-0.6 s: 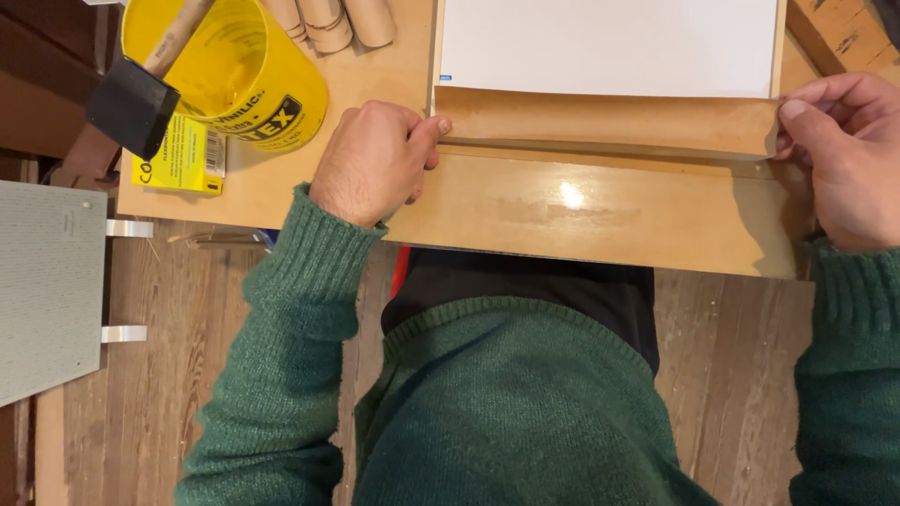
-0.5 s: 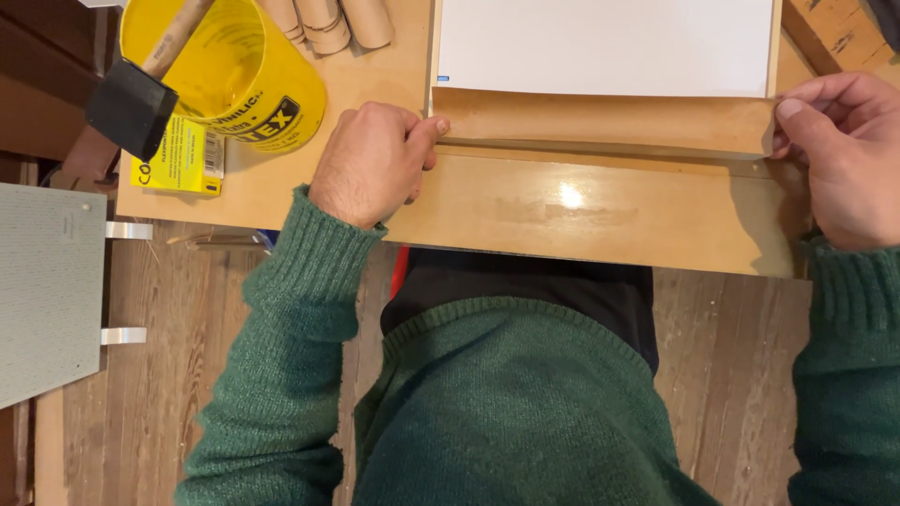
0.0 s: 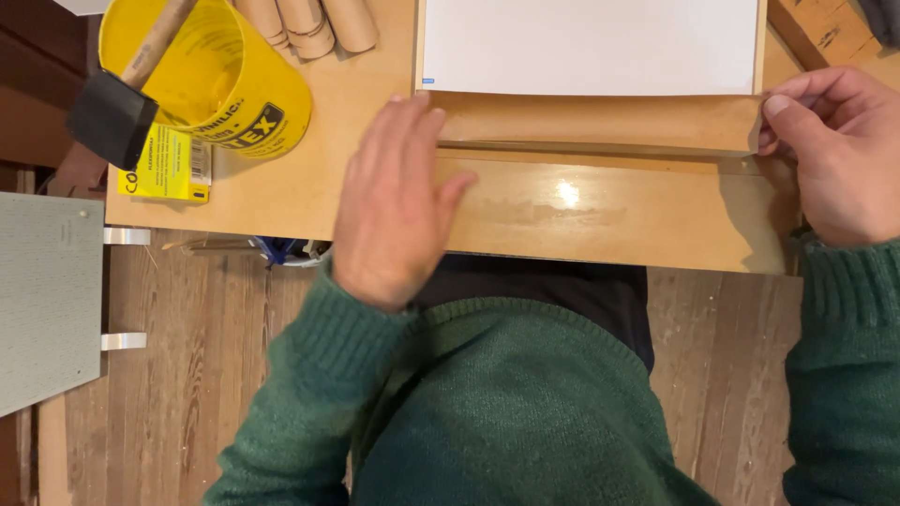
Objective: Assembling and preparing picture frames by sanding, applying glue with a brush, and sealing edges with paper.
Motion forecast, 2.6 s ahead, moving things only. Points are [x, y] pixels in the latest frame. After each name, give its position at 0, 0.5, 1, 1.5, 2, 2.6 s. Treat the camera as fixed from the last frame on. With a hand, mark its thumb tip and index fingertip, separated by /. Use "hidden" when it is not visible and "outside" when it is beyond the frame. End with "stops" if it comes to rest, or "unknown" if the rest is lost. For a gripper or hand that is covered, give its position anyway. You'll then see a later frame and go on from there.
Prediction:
brown paper tape strip: [593, 122] [593, 121] [589, 121] [585, 120] [580, 119] [571, 121]
left hand: [467, 170]/[428, 122] [615, 257]/[566, 148] [524, 230]/[464, 135] [570, 245]/[537, 153] [657, 259]/[636, 157] [693, 267]/[682, 163]

